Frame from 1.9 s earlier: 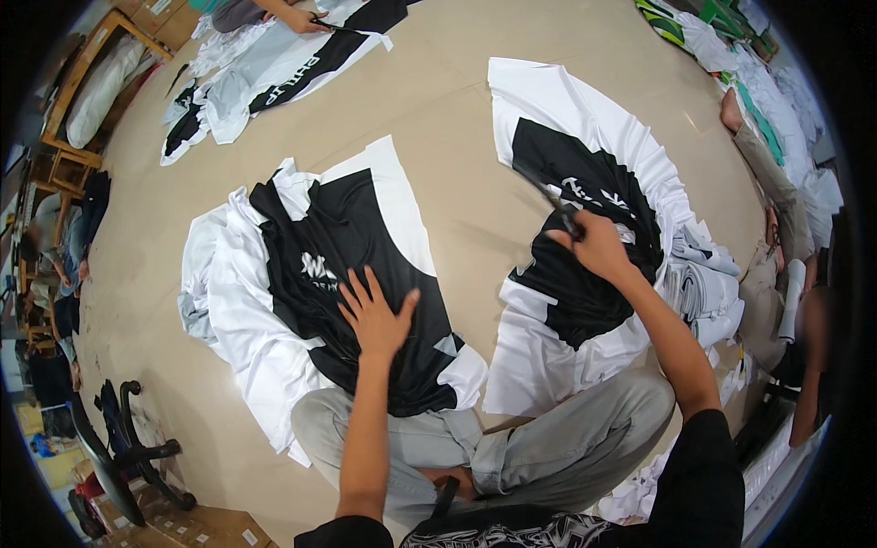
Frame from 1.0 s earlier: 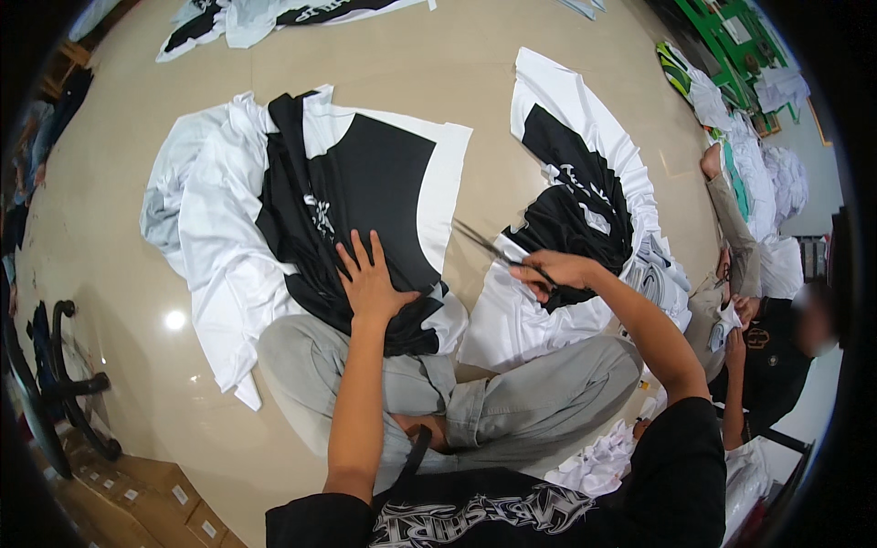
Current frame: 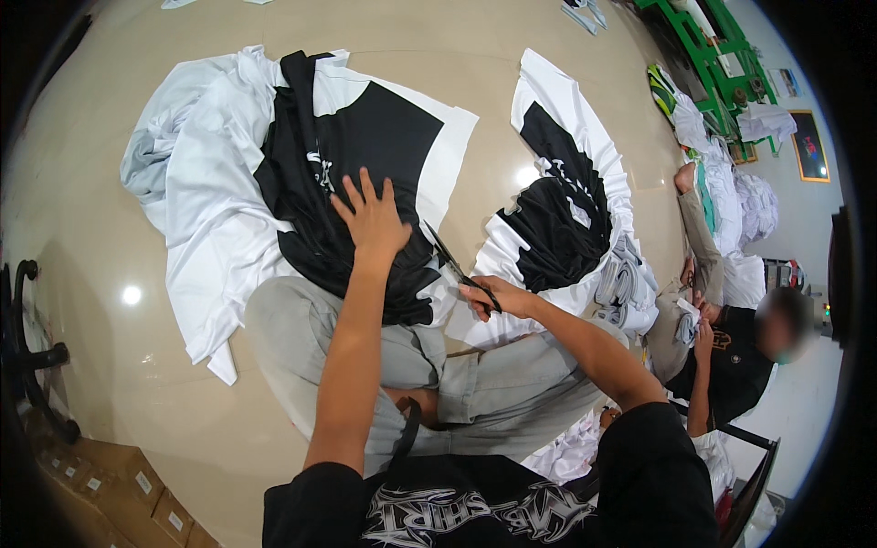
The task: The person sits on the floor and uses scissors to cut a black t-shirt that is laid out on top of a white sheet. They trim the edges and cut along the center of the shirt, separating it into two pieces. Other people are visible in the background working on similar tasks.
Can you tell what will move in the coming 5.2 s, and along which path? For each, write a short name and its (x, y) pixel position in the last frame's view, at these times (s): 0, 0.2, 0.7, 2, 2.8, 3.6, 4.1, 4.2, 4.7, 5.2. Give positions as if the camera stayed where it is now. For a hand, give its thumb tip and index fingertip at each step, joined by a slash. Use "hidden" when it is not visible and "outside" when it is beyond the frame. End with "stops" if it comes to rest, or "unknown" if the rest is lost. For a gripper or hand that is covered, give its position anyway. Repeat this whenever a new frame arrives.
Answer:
black-handled scissors: (456, 267) (459, 266) (470, 253) (461, 249) (452, 263) (442, 250) (435, 230) (434, 232) (434, 218) (431, 213)
left hand: (401, 225)/(379, 173) (423, 167)/(408, 129) (430, 226)/(397, 171) (427, 261)/(395, 192) (431, 259)/(399, 190) (431, 262)/(401, 191) (409, 245)/(385, 175) (405, 248)/(384, 177) unknown
right hand: (458, 288)/(469, 301) (462, 284)/(473, 300) (478, 268)/(490, 287) (464, 268)/(482, 284) (449, 275)/(462, 293) (435, 258)/(446, 281) (433, 241)/(442, 268) (430, 242)/(440, 268) (431, 222)/(435, 255) (424, 218)/(431, 249)

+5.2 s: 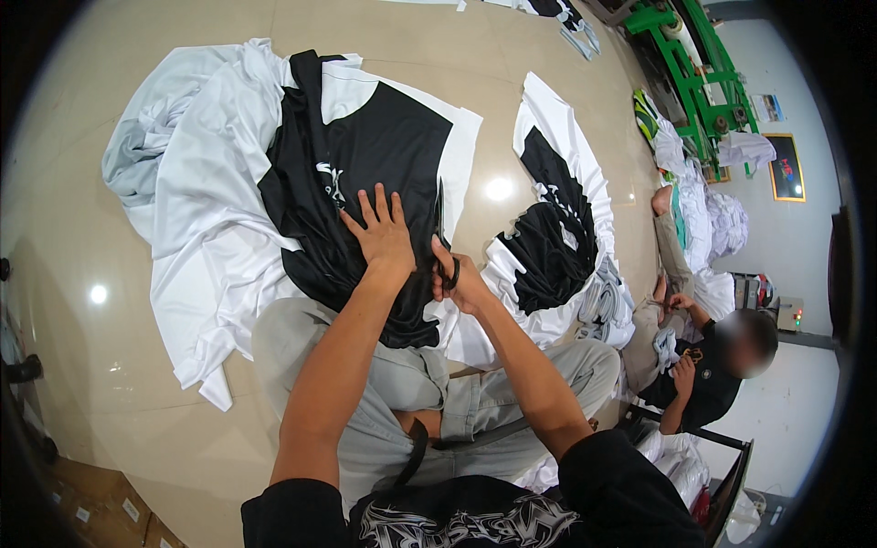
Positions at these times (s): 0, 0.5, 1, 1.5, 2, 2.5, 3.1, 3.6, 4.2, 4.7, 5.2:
black-handled scissors: (441, 234) (438, 217) (438, 206) (438, 195) (436, 181) (442, 164) (447, 152) (457, 137) (532, 223) (577, 234) (475, 234)
black shirt panel with logo on white fabric: (347, 186) (347, 186) (347, 186) (347, 186) (347, 186) (347, 186) (347, 186) (347, 186) (337, 193) (345, 211) (304, 218)
wide white fabric offcut: hidden hidden hidden hidden hidden hidden hidden (455, 171) (534, 194) (562, 205) (541, 200)
right hand: (435, 239)/(437, 270) (432, 221)/(433, 254) (428, 207)/(430, 238) (426, 194)/(428, 225) (427, 178)/(425, 208) (433, 159)/(429, 191) (435, 144)/(432, 175) (439, 128)/(436, 156) (529, 202)/(515, 224) (549, 234)/(556, 244) (472, 251)/(480, 242)

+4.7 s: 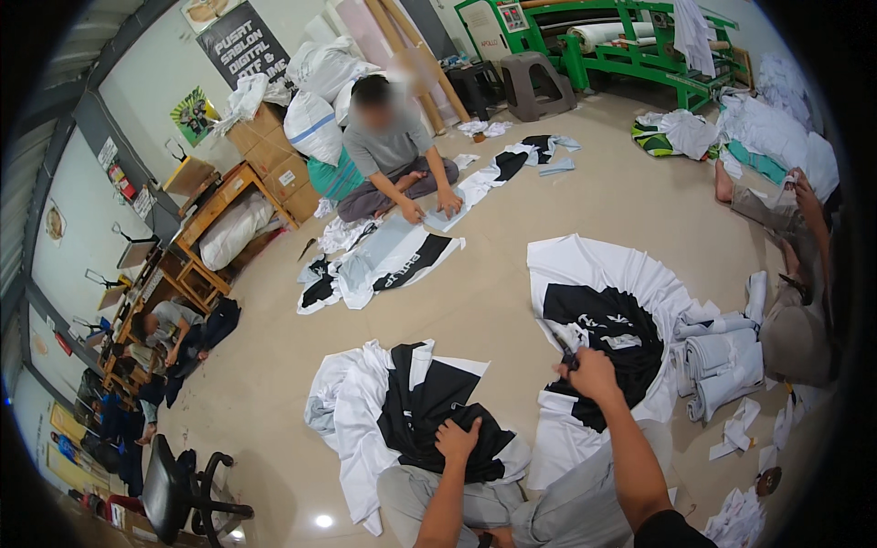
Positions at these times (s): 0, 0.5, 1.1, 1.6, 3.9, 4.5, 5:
black-handled scissors: (566, 352) (542, 392) (475, 449) (475, 449) hidden (556, 389) (568, 394)
black shirt panel with logo on white fabric: (432, 418) (394, 425) (321, 417) (377, 339) (395, 384) (402, 389) (404, 383)
left hand: (477, 422)/(447, 423) (318, 381)/(323, 374) (296, 365)/(290, 351) (328, 388)/(326, 370) (326, 501)/(321, 491) (481, 397)/(475, 390) (531, 405)/(532, 389)
right hand: (557, 366)/(580, 364) (559, 404)/(567, 392) (367, 403)/(356, 369) (326, 269)/(305, 261) (542, 384)/(533, 371) (588, 416)/(596, 396) (587, 425)/(602, 413)

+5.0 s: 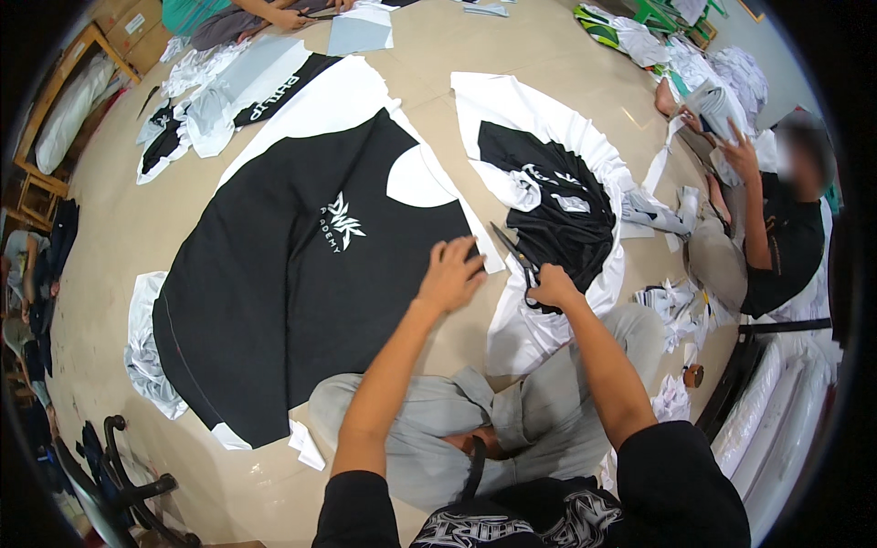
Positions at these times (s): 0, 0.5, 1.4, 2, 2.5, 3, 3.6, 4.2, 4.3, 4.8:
black-handled scissors: (522, 260) (525, 255) (521, 317) (463, 349) (462, 353) (463, 349) (461, 342) (458, 333) (458, 334) (455, 326)
black shirt panel with logo on white fabric: (304, 253) (321, 270) (293, 282) (291, 292) stops
left hand: (476, 271)/(475, 251) (230, 218)/(215, 214) (341, 344)/(287, 290) (420, 318)/(382, 250) unknown
right hand: (531, 295)/(543, 282) (540, 272)/(542, 289) (508, 322)/(523, 327) (466, 358)/(477, 380) (463, 362)/(479, 382) (462, 360)/(478, 381) (461, 353)/(476, 373) (457, 344)/(473, 363) (456, 347)/(472, 364) (453, 339)/(470, 355)

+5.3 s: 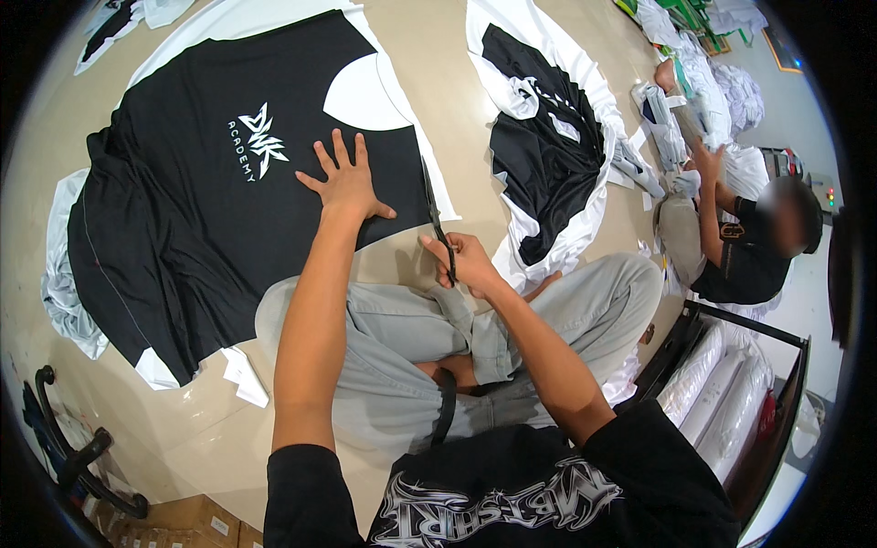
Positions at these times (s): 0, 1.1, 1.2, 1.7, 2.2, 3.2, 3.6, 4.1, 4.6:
black-handled scissors: (437, 222) (429, 194) (431, 195) (430, 186) (429, 169) (414, 120) (452, 208) (446, 240) (417, 204)
black shirt panel with logo on white fabric: (232, 178) (232, 178) (232, 178) (232, 178) (232, 178) (232, 178) (230, 177) (221, 200) (222, 198)
narrow white fabric strip: hidden hidden hidden hidden hidden (443, 196) (440, 203) (464, 194) (464, 194)
right hand: (424, 237)/(442, 257) (416, 202)/(434, 228) (416, 204)/(434, 230) (414, 192)/(431, 216) (414, 175)/(434, 200) (404, 125)/(426, 149) (449, 214)/(466, 242) (452, 249)/(461, 281) (409, 214)/(423, 241)

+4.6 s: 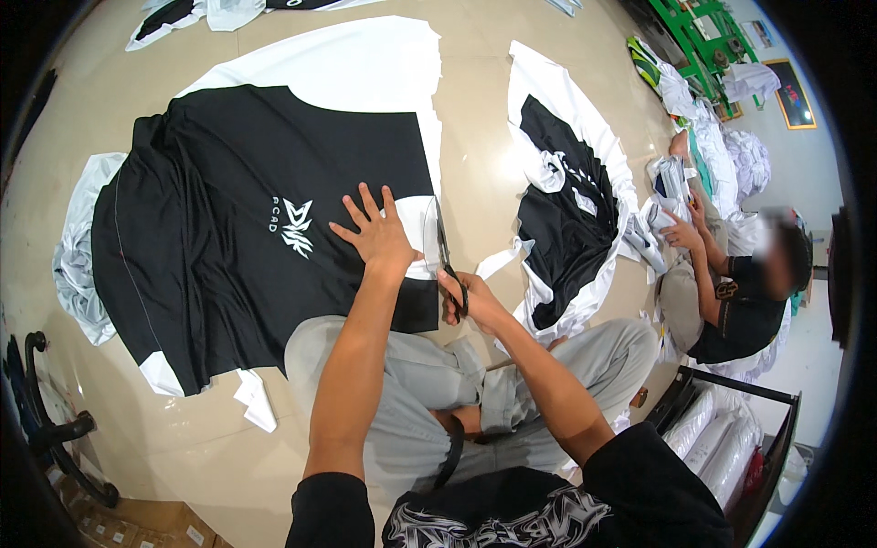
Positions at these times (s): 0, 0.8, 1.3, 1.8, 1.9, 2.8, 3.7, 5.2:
black-handled scissors: (447, 263) (444, 245) (441, 227) (440, 210) (441, 208) (436, 173) (427, 131) (572, 210)
black shirt panel with logo on white fabric: (260, 223) (260, 223) (260, 223) (260, 223) (260, 223) (260, 223) (260, 223) (281, 192)
left hand: (418, 259)/(382, 190) (420, 259)/(382, 190) (419, 260)/(383, 190) (420, 260)/(382, 191) (420, 258)/(384, 191) (422, 262)/(383, 192) (423, 263)/(383, 194) (395, 150)/(367, 115)
right hand: (440, 271)/(447, 297) (433, 253)/(446, 280) (432, 236)/(446, 264) (432, 216)/(446, 246) (432, 213)/(446, 242) (426, 174)/(441, 203) (416, 131)/(432, 158) (568, 229)/(586, 246)

